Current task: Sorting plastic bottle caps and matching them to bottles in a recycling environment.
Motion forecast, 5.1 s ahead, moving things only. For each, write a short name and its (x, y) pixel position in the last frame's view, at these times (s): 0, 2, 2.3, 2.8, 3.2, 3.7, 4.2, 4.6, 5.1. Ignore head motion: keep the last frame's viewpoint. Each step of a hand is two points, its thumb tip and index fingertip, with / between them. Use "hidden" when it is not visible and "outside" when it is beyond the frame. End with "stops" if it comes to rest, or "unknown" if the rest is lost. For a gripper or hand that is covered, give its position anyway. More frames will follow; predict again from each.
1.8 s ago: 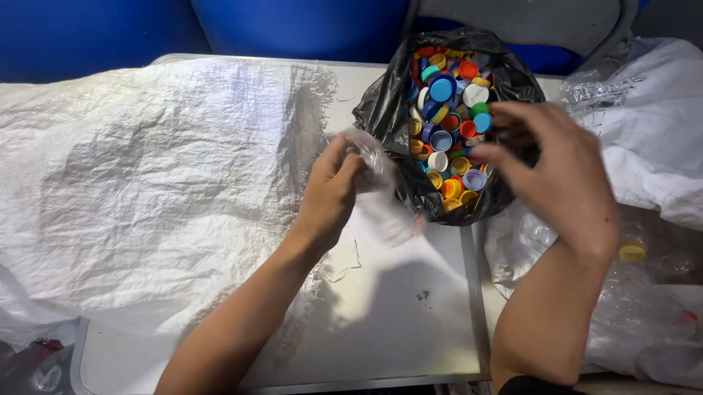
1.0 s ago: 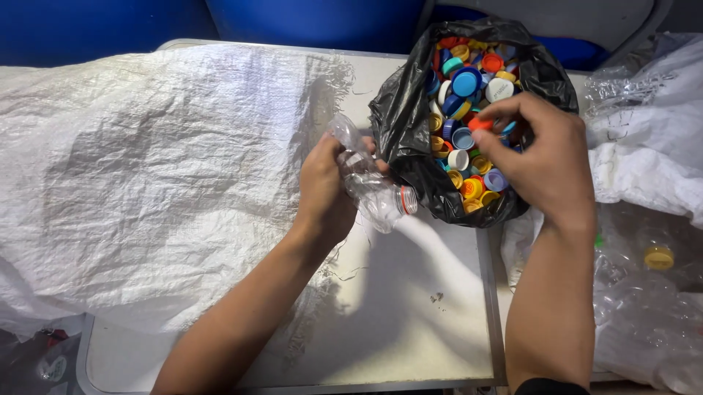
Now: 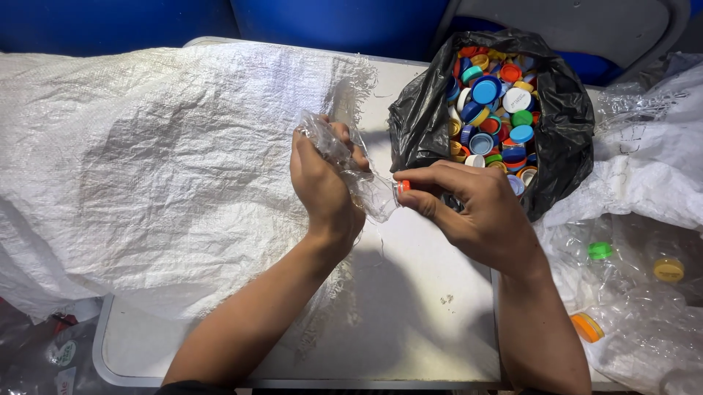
crumpled clear bottle with red neck ring: (351, 172) (625, 219) hidden hidden hidden hidden hidden hidden hidden
white woven sack with frayed edge: (181, 176) (180, 177) (151, 182) (130, 177) (189, 168) stops
rounded clear plastic bottle: hidden hidden hidden hidden (393, 157) (398, 180) (384, 194) (385, 204) (390, 205)
small white bottle cap: (475, 162) (475, 162) (475, 162) (475, 162) (475, 162) (475, 162) (463, 142) (421, 181) (423, 184)
left hand: (302, 131)/(331, 119) (263, 239)/(240, 230) (257, 243)/(238, 230) (160, 228)/(170, 221) (263, 215)/(238, 185) (380, 182)/(384, 177) (367, 193)/(368, 191) (372, 200)/(371, 198) (374, 202)/(372, 199)
right hand: (402, 200)/(397, 178) (586, 212)/(628, 169) (381, 235)/(380, 199) (295, 227)/(257, 186) (396, 185)/(398, 139) (485, 152)/(498, 137) (451, 155)/(463, 134) (421, 197)/(420, 164) (433, 180)/(426, 144)

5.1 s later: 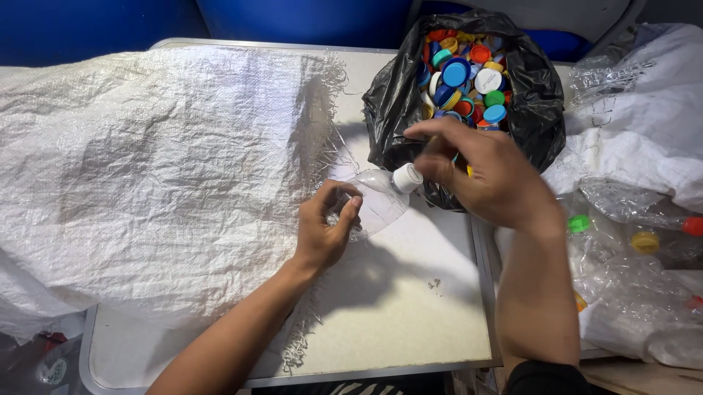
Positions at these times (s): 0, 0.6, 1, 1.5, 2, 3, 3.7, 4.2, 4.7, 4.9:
rounded clear plastic bottle: (376, 201) (371, 199) (375, 204) (375, 204) (374, 211) (376, 225) stops
small white bottle cap: (408, 178) (402, 172) (407, 181) (402, 178) (402, 175) (415, 193) (522, 112) (521, 125) stops
left hand: (359, 199)/(357, 195) (354, 193)/(354, 195) (359, 198)/(359, 198) (357, 197)/(359, 194) (361, 195)/(368, 201) (369, 214)/(381, 219) (370, 213)/(378, 223) stops
right hand: (415, 175)/(406, 138) (410, 181)/(406, 153) (392, 198)/(390, 170) (383, 190)/(376, 168) (382, 182)/(380, 167) (436, 198)/(418, 181) (509, 126)/(509, 101) (434, 109)/(441, 98) (435, 101)/(444, 91) (426, 103)/(441, 90)

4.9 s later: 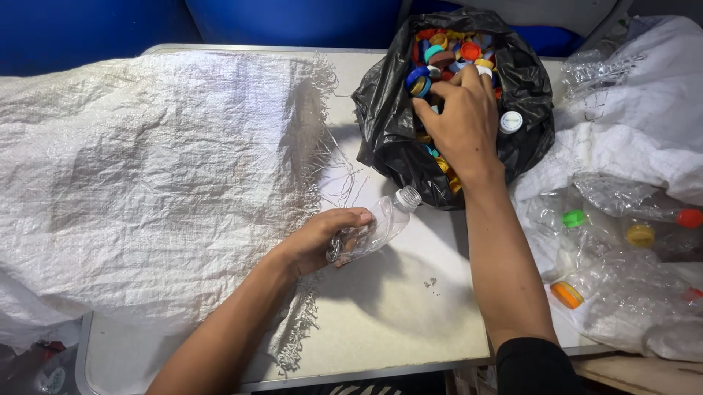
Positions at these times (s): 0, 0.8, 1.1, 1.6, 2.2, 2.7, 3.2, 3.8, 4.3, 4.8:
small white bottle cap: (511, 122) (511, 122) (511, 122) (514, 129) (514, 125) (514, 125) (508, 101) hidden hidden (495, 109)
large orange cap: hidden hidden hidden hidden hidden hidden (491, 156) (492, 136) (449, 152) (444, 147)
right hand: (417, 104)/(432, 91) (480, 82)/(475, 72) (505, 75)/(503, 57) (495, 146)/(501, 107) (522, 160)/(519, 153) (495, 165)/(507, 139) (500, 134)/(490, 117) (488, 139)/(487, 123) (487, 127)/(482, 120) (443, 153)/(442, 131)

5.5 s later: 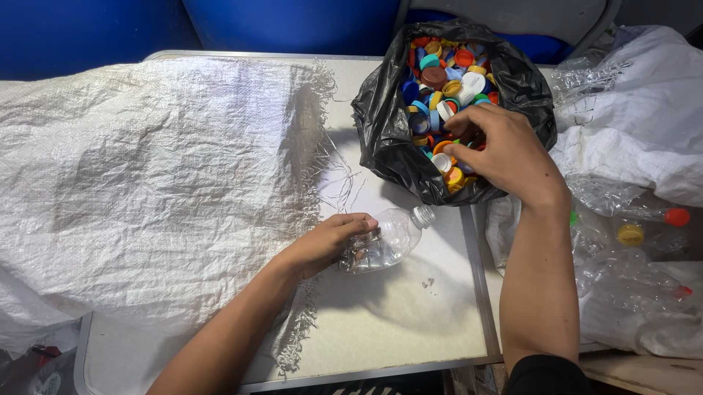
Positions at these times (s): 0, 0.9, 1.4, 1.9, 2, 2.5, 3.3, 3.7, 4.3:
rounded clear plastic bottle: (387, 239) (387, 240) (388, 240) (387, 241) (388, 241) (389, 241) (395, 251) (393, 250) (364, 210)
white cap with blue label: (442, 163) (428, 163) (424, 165) (436, 138) (438, 137) (440, 133) (424, 134) (416, 134) (401, 163)
left hand: (373, 223)/(377, 237) (373, 224)/(378, 237) (374, 224)/(381, 237) (374, 225)/(379, 238) (375, 225)/(380, 239) (376, 225)/(381, 238) (384, 239)/(380, 248) (382, 239)/(378, 249) (350, 199)/(357, 205)
right hand: (443, 150)/(450, 127) (433, 164)/(430, 146) (433, 174)/(420, 152) (443, 141)/(447, 136) (444, 139)/(447, 133) (443, 145)/(446, 130) (410, 151)/(414, 142) (411, 146)/(420, 137) (402, 174)/(414, 163)

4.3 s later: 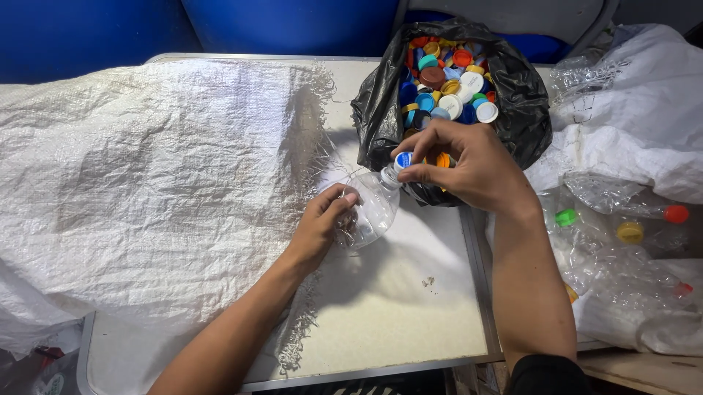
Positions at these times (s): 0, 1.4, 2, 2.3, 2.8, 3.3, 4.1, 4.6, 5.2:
rounded clear plastic bottle: (367, 208) (374, 224) outside (689, 239) hidden hidden hidden hidden hidden
white cap with blue label: (404, 161) (414, 198) outside (632, 252) hidden hidden hidden (609, 192) (609, 192)
left hand: (353, 197)/(360, 204) (360, 207)/(365, 215) (360, 200)/(363, 182) (368, 201)/(371, 184) (511, 303)/(512, 285) (528, 279)/(532, 256) (524, 278)/(518, 269) (498, 307)/(522, 274) (299, 267)/(269, 210)
right hand: (406, 172)/(417, 161) (420, 219)/(420, 181) (696, 252)/outside (622, 263)/(672, 246) (562, 270)/(640, 234) (545, 222)/(596, 183) (591, 167)/(644, 151) (702, 204)/(697, 192) (478, 148)/(483, 140)

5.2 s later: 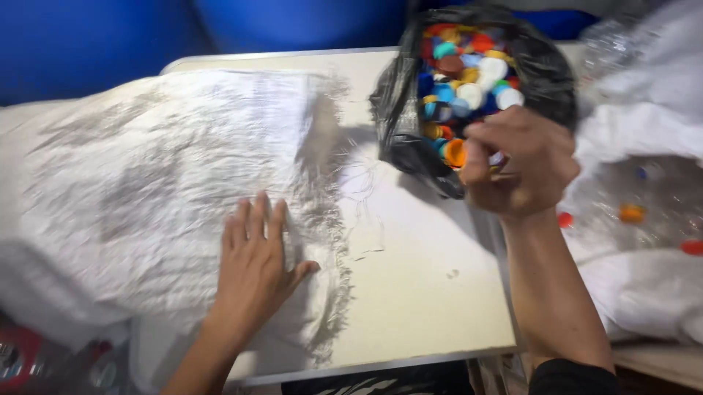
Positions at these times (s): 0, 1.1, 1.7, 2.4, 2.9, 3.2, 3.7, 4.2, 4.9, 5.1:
white woven sack with frayed edge: (176, 203) (56, 229) (82, 217) (164, 189) stops
crumpled clear bottle with red neck ring: hidden hidden hidden (405, 166) (381, 203) (392, 210) (390, 209) stops
red bottle cap: (480, 126) (480, 126) (480, 126) (480, 126) (480, 126) (480, 126) (468, 119) (455, 136) (434, 162) (421, 169)
left hand: (315, 256)/(282, 201) (203, 265)/(152, 234) (214, 236)/(196, 196) (400, 211)/(358, 119) (392, 230)/(374, 175) (399, 233)/(383, 181) (400, 234)/(385, 183) (402, 234)/(385, 182) (401, 232)/(381, 180) (399, 230)/(377, 179)
right hand: (487, 131)/(491, 123) (192, 205)/(189, 195) (298, 224)/(300, 216) (423, 211)/(435, 196) (495, 151)/(500, 127) (481, 134)/(478, 116) (453, 119)/(460, 103) (453, 126)/(471, 118) (438, 157)/(431, 138) (427, 172)/(409, 161)

